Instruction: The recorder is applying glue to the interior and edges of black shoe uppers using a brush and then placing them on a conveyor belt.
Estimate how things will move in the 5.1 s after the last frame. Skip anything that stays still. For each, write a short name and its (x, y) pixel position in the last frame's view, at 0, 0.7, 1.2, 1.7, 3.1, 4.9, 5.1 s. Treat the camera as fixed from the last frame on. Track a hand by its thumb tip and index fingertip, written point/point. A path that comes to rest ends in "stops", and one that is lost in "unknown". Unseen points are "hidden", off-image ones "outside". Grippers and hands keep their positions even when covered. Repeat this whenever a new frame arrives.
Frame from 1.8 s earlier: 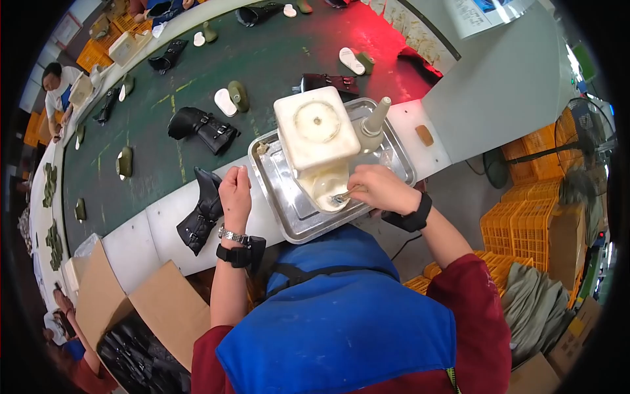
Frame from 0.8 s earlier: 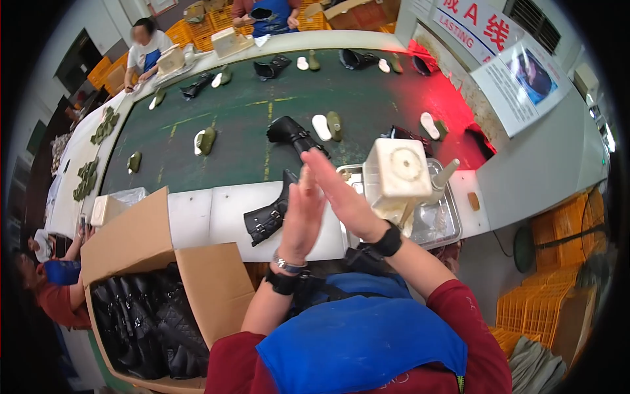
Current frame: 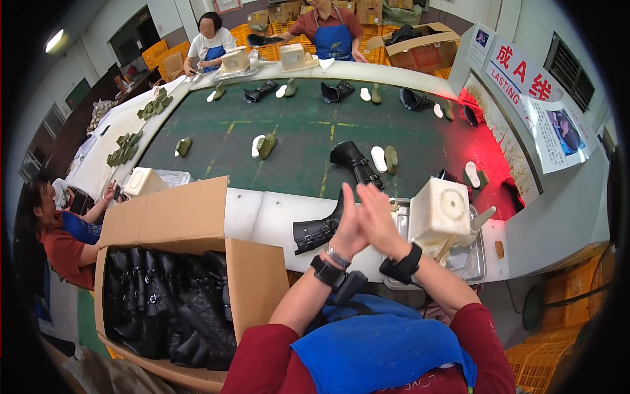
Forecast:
black buckled boot upper: (319, 230) (319, 230) (319, 230) (319, 230) (319, 230) (319, 230) (332, 224)
left hand: (343, 187)/(386, 192) (395, 206)/(396, 238) (352, 195)/(362, 179) (364, 210)/(352, 182) (351, 211)/(354, 223) (318, 247)/(308, 210) (314, 254)/(309, 218)
right hand: (356, 218)/(353, 195) (395, 207)/(370, 203) (364, 206)/(357, 182) (363, 210)/(351, 182) (374, 195)/(352, 182) (412, 200)/(383, 196) (444, 220)/(424, 212)

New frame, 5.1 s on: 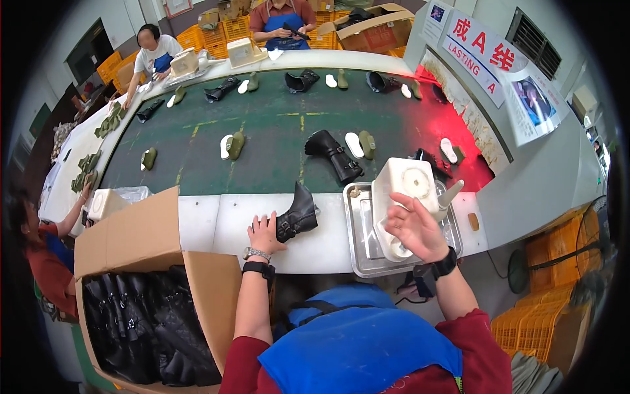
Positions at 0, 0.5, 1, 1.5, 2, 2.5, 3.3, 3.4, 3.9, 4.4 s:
black buckled boot upper: (297, 217) (259, 143) (193, 152) (204, 162) stops
bunch of black boot uppers: (179, 325) (179, 325) (179, 325) (179, 325) (179, 325) (179, 325) (178, 322) (178, 326) (90, 330) (289, 149)
left hand: (283, 250)/(273, 213) (276, 176)/(260, 164) (212, 168)/(192, 168) (253, 151)/(254, 160) (224, 119)/(234, 153) (170, 318)/(157, 335) (183, 321)/(168, 311) (187, 322)/(176, 310) (76, 304)/(68, 286) (287, 151)/(272, 116)
right hand: (416, 201)/(392, 195) (472, 230)/(463, 225) (480, 230)/(472, 227) (474, 217)/(466, 221) (444, 207)/(439, 215) (430, 209)/(424, 217) (419, 210)/(414, 219) (417, 211)/(411, 219) (411, 205)/(406, 213) (427, 235)/(420, 241)

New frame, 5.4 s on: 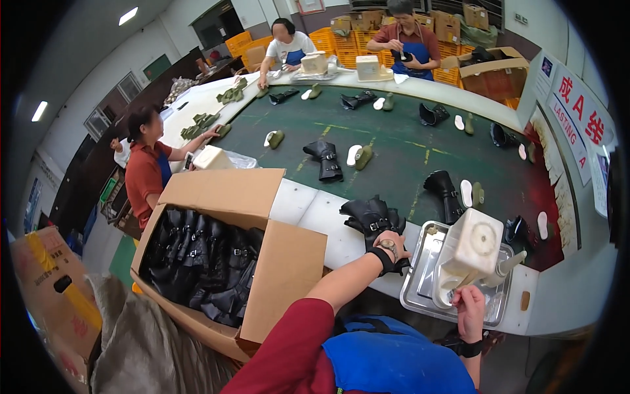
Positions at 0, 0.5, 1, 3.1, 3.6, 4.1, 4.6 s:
bunch of black boot uppers: (376, 223) (364, 216) (362, 230) stops
bunch of black boot uppers: (185, 244) (185, 244) (185, 244) (184, 230) (187, 228) (190, 158) (343, 160)
left hand: (408, 255)/(398, 242) (347, 255)/(366, 242) (359, 223)/(360, 200) (195, 252)/(182, 237) (183, 248)/(177, 236) (194, 188)/(186, 171) (334, 178)/(318, 168)

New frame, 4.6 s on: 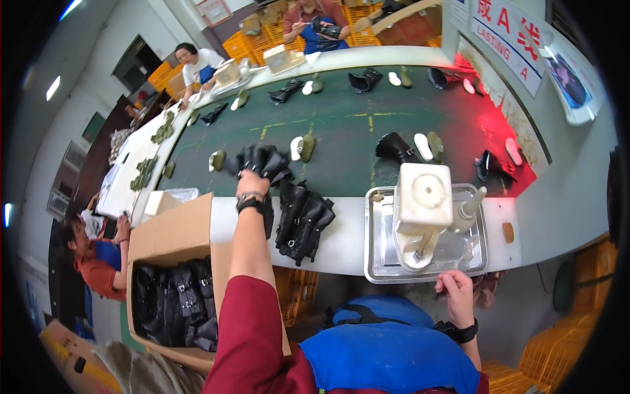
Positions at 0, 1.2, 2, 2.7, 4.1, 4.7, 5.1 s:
wooden-handled glue brush: (424, 243) (424, 243) (424, 243) (424, 243) (410, 241) (437, 249) (443, 241)
bunch of black boot uppers: (258, 164) (250, 216) stops
black buckled boot upper: hidden (283, 178) (377, 233) (355, 232) (356, 206) (359, 218) (350, 213)
left hand: (263, 182)/(246, 178) (285, 198)/(277, 191) (372, 275)/(357, 213) (347, 250)/(335, 222) (351, 229)/(340, 199) (356, 245)/(354, 211) (352, 240)/(347, 201)
right hand: (444, 276)/(437, 278) (425, 272)/(419, 275) (398, 239)/(387, 238) (340, 274)/(344, 265) (408, 250)/(420, 238) (436, 247)/(437, 248) (444, 238)/(445, 239)

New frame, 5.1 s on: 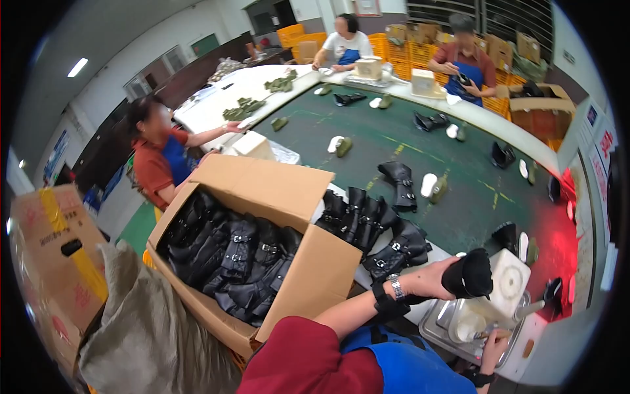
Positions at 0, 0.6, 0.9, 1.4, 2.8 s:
wooden-handled glue brush: (492, 335) (494, 345) (523, 331) (504, 328) hidden
black buckled boot upper: (467, 276) (458, 263) (459, 302) (462, 325) (471, 257)
left hand: (456, 300)/(468, 263) (441, 288)/(454, 257) (432, 315)/(462, 290) (436, 331)/(464, 316) (445, 300)/(468, 273)
right hand: (495, 333)/(494, 334) (496, 339)/(492, 345) (531, 330)/(526, 321) (502, 326)/(507, 322) (508, 253)/(508, 261)

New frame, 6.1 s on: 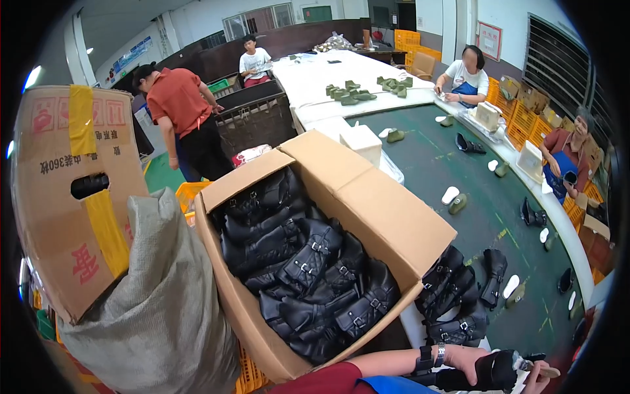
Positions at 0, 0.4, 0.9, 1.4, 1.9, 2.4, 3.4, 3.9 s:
wooden-handled glue brush: (537, 368) (535, 382) hidden hidden hidden hidden outside outside
black buckled boot upper: (492, 371) (494, 385) outside outside (491, 393) outside (482, 386) (481, 385)
left hand: (470, 388)/(496, 374) outside/(498, 384) outside/(490, 390) outside/(491, 393) outside/(493, 388) outside/(484, 390) (463, 392)/(487, 375) (460, 389)/(487, 372)
right hand: (538, 363)/(535, 366) (538, 376)/(531, 382) outside/(529, 393) unknown

